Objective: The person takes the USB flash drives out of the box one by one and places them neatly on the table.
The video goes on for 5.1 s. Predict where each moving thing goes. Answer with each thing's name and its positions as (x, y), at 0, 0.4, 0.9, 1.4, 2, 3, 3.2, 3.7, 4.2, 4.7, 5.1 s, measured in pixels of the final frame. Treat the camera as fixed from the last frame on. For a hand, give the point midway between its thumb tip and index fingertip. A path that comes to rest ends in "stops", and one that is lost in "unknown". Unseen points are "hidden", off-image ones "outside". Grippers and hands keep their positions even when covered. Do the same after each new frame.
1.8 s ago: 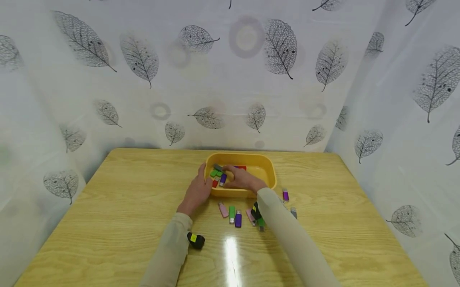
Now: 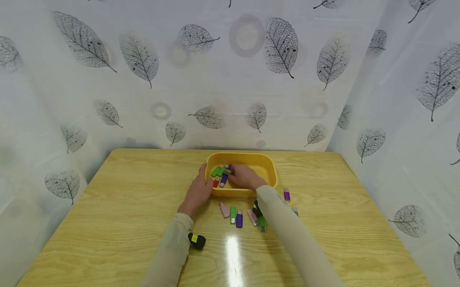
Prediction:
gray USB flash drive: (228, 171) (232, 174) (232, 175) (232, 176) (234, 179) (240, 177) (244, 175) (257, 176) (264, 187) (262, 210) (261, 218)
right hand: (229, 176) (234, 180) (230, 176) (230, 178) (233, 180) (237, 183) (240, 183) (255, 179) (262, 192) (261, 217) (263, 225)

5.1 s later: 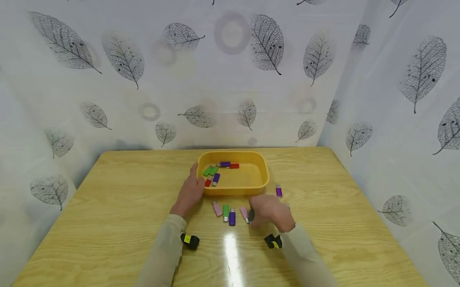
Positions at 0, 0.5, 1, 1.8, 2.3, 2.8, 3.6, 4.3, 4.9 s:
gray USB flash drive: (252, 215) (255, 214) (259, 212) stops
right hand: (254, 222) (256, 222) (265, 220) (263, 221) (264, 220) (261, 218) (252, 190) (238, 164) (236, 171)

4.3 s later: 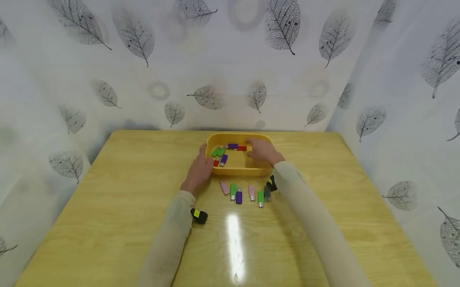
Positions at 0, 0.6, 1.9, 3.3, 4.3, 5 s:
red USB flash drive: (241, 148) (243, 151) (246, 157) (250, 155) (278, 170) (275, 179)
right hand: (246, 148) (244, 154) (244, 162) (248, 157) (277, 172) (273, 182)

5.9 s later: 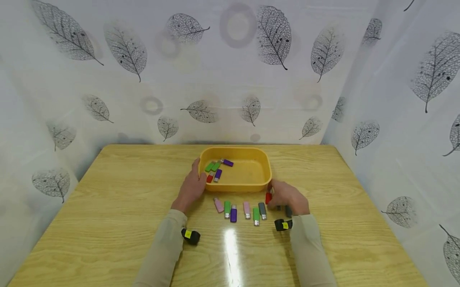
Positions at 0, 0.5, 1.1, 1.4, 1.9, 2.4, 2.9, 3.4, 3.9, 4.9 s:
right hand: (268, 199) (266, 197) (267, 191) (267, 189) (268, 188) (264, 185) (254, 182) (251, 181) (248, 179) (233, 175)

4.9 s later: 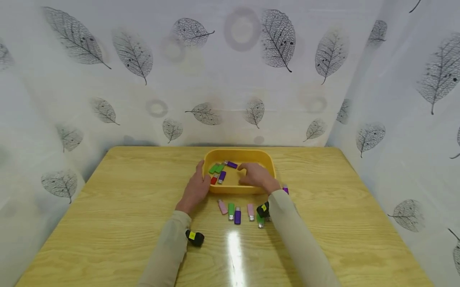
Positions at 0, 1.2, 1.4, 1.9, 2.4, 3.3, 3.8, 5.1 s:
right hand: (237, 177) (237, 179) (236, 178) (236, 180) (233, 179) (219, 180) stops

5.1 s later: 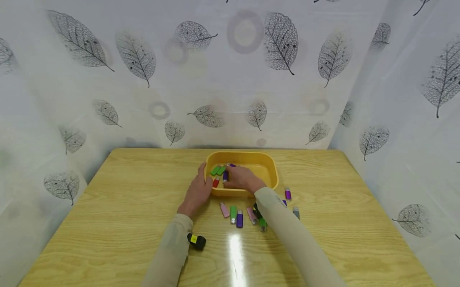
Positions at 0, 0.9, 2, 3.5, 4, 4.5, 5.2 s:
purple USB flash drive: (226, 177) (226, 176) (246, 170) (282, 173) (287, 177) (285, 180) (283, 184)
right hand: (224, 180) (224, 180) (244, 173) (280, 174) (286, 178) (285, 182) (282, 186)

